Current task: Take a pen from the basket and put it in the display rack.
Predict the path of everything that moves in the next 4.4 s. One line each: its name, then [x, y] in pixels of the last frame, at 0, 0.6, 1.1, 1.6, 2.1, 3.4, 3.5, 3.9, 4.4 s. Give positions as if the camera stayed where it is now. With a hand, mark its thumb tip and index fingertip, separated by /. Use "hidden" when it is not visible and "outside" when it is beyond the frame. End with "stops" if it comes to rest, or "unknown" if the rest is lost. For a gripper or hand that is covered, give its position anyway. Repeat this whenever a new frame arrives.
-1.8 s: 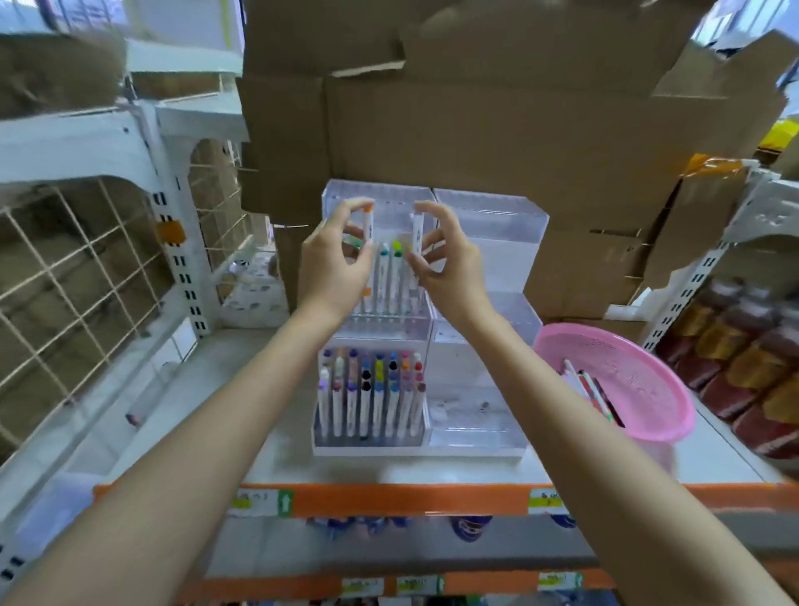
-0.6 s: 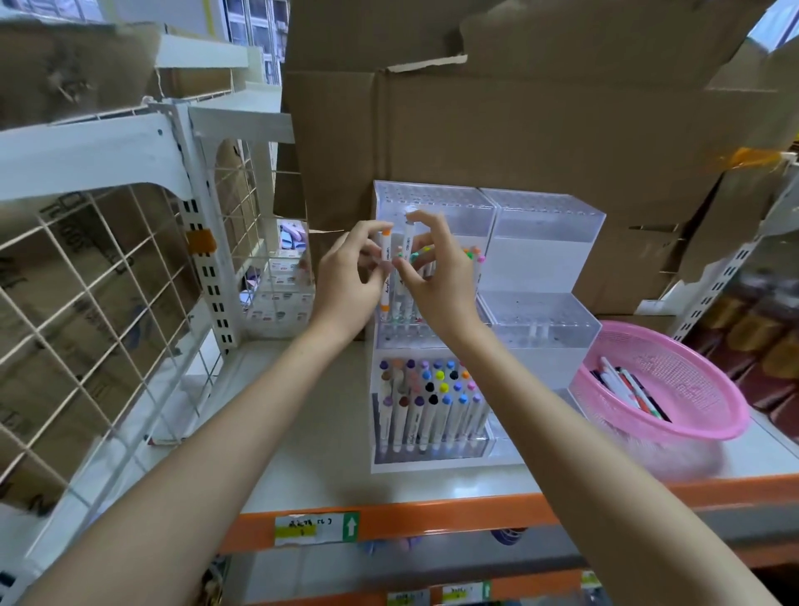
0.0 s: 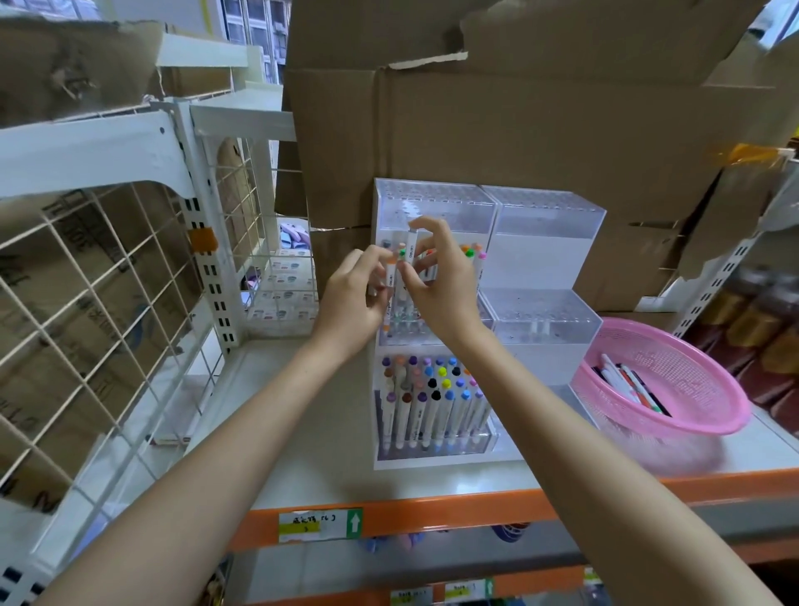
white marker with grey cap: [408, 265] [401, 285] [401, 291] [405, 289] [409, 287] hidden hidden hidden hidden
white marker with blue-violet cap: hidden hidden hidden hidden hidden [621, 393] [621, 393] [625, 387] [627, 355]
white marker with green cap: hidden hidden hidden hidden hidden hidden hidden [642, 390] [645, 358]
left hand: [384, 289]/[393, 260] [373, 293]/[386, 251] [372, 297]/[389, 249] [427, 275]/[420, 239] [550, 299]/[548, 266] [628, 396]/[605, 379] [629, 396]/[610, 379] [625, 383]/[618, 360] [629, 356]/[623, 328]
right hand: [402, 261]/[411, 226] [398, 277]/[401, 247] [401, 282]/[402, 256] [436, 285]/[436, 249] [562, 296]/[561, 250] [634, 384]/[637, 378] [636, 389]/[647, 388] [639, 391]/[647, 389] [641, 361]/[637, 330]

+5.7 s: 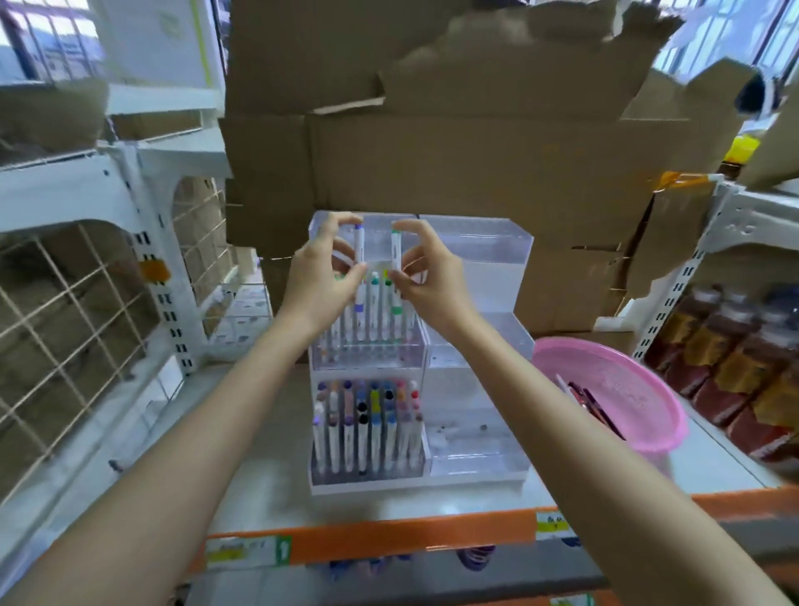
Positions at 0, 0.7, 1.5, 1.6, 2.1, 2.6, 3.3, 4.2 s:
white marker with blue-violet cap: [360, 266] [340, 278] [344, 311] [344, 313] [345, 317] [344, 321] hidden hidden
white marker with green cap: [396, 270] [363, 281] [365, 297] [366, 299] [365, 311] [362, 319] [363, 308] [363, 308]
left hand: [369, 260]/[361, 220] [348, 272]/[343, 239] [349, 296]/[343, 291] [351, 298]/[343, 292] [346, 301]/[346, 288] [339, 306]/[345, 285] [360, 315]/[355, 272] [601, 402]/[588, 375]
right hand: [390, 269]/[395, 230] [358, 277]/[362, 239] [360, 280]/[366, 259] [359, 280]/[367, 260] [363, 301]/[368, 282] [362, 308]/[361, 292] [373, 317]/[369, 271] [622, 394]/[619, 365]

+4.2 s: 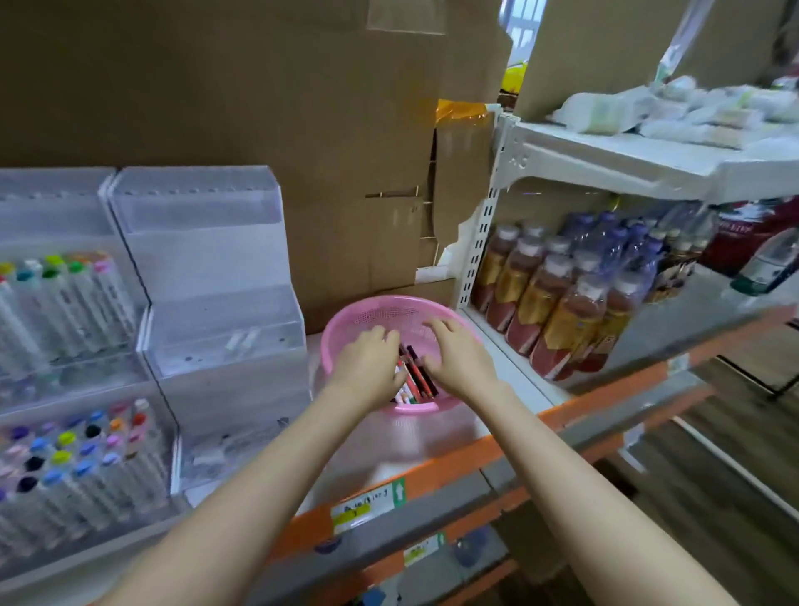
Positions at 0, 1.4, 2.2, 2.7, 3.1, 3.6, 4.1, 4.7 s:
white marker with pale pink cap: hidden [387, 359] [394, 303] [263, 254] [64, 254] outside [13, 279] [12, 297]
white marker with pink cap: hidden [401, 345] [411, 299] [302, 260] [133, 260] [40, 262] [46, 279] [51, 280]
left hand: [403, 365]/[393, 337] [387, 361]/[389, 335] [397, 312]/[405, 271] [266, 265]/[262, 209] [70, 264]/[41, 195] outside [17, 271]/outside [11, 282]/outside
right hand: [424, 351]/[424, 320] [414, 358]/[415, 360] [405, 317]/[408, 264] [298, 278]/[300, 207] [132, 277]/[119, 195] [39, 281]/[21, 198] [41, 272]/[26, 214] [51, 279]/[27, 219]

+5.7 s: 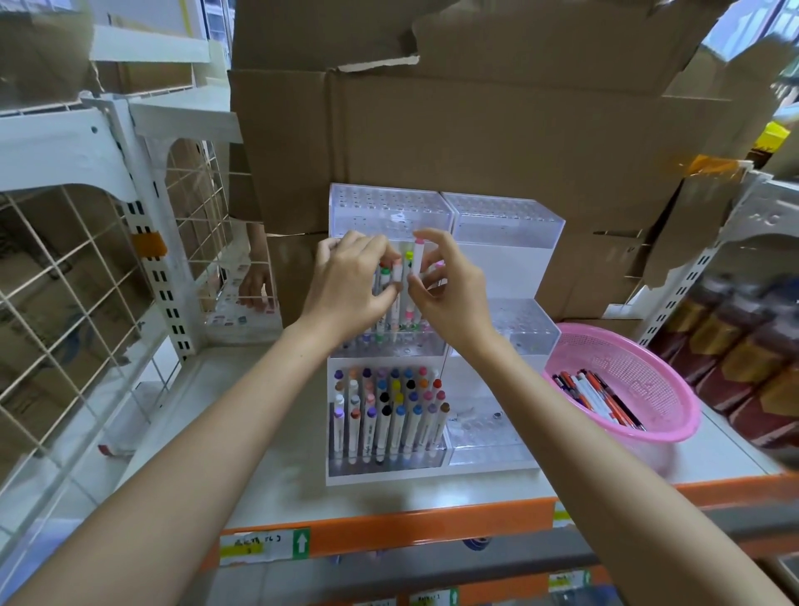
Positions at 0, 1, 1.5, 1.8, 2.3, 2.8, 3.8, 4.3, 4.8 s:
white marker with pink cap: [413, 279] [410, 300] [411, 297] [411, 297] [411, 297] hidden hidden hidden hidden
left hand: [399, 279]/[391, 264] [396, 275]/[392, 272] [405, 279]/[407, 260] [488, 314]/[487, 289] [625, 365]/[618, 343] [567, 390]/[564, 391] [580, 395]/[566, 376] stops
right hand: [410, 275]/[416, 235] [412, 289]/[413, 269] [426, 285]/[426, 249] [498, 299]/[500, 270] [634, 357]/[638, 325] [603, 387]/[592, 373] [597, 388]/[622, 390] [586, 390]/[619, 394] [602, 383]/[614, 388]

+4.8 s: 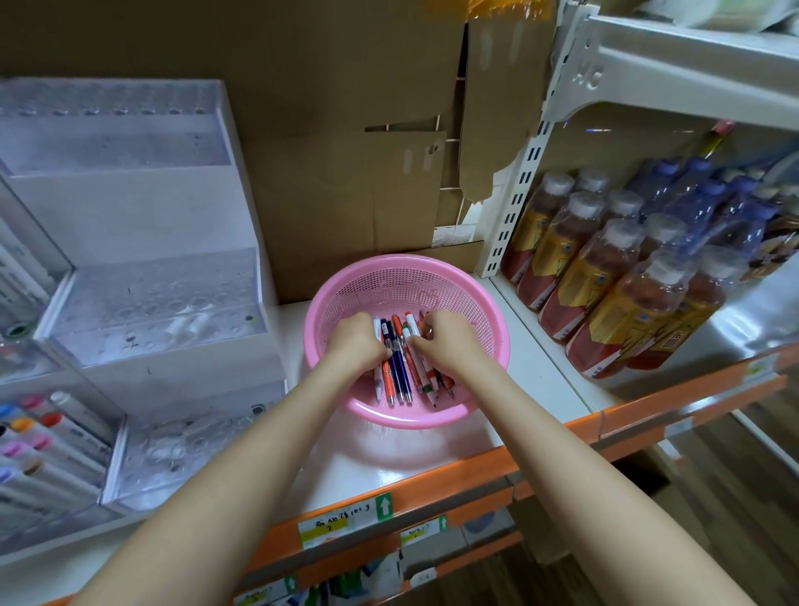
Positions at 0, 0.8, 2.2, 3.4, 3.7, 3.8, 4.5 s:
white marker with pale grey cap: [377, 354] [376, 298] outside outside outside outside outside
white marker with red cap: [418, 342] [404, 301] outside outside outside outside outside
left hand: [385, 351]/[376, 333] [380, 299]/[388, 261] outside outside outside outside outside
right hand: [414, 335]/[425, 339] [400, 303]/[396, 262] outside outside outside outside outside

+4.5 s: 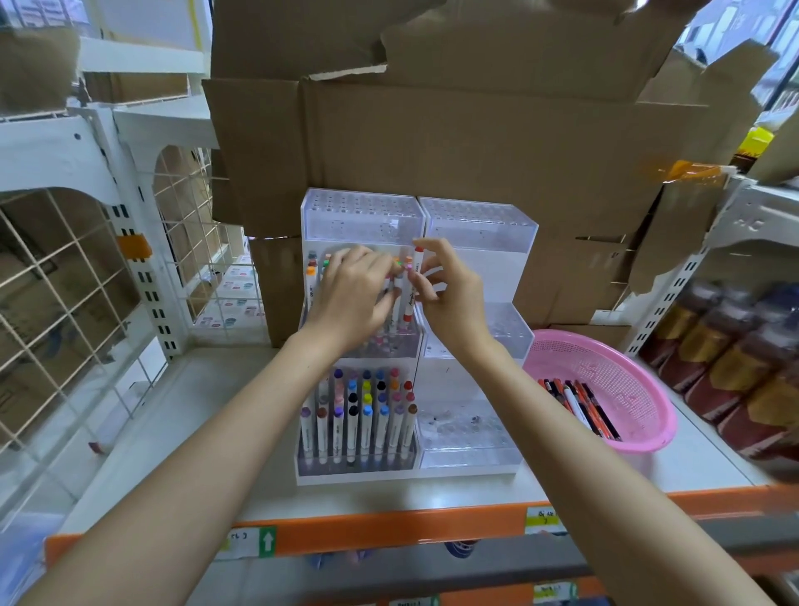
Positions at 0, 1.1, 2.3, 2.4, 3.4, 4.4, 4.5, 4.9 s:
white marker with red cap: [413, 284] [408, 304] stops
white marker with dark green cap: hidden hidden hidden hidden [568, 391] [571, 377] [569, 372] [583, 344]
white marker with beige cap: hidden hidden hidden hidden hidden [569, 386] [570, 378] [593, 350]
left hand: [393, 287]/[392, 275] [394, 285]/[391, 273] [562, 363]/[560, 320] [591, 374]/[591, 333] [580, 410]/[572, 407] [578, 386]/[567, 366] [574, 366]/[569, 359] [586, 342]/[582, 311]
right hand: [413, 270]/[414, 246] [414, 286]/[411, 275] [575, 342]/[578, 299] [592, 359]/[597, 317] [566, 398]/[567, 398] [564, 380]/[563, 378] [564, 375]/[567, 370] [591, 347]/[592, 317]

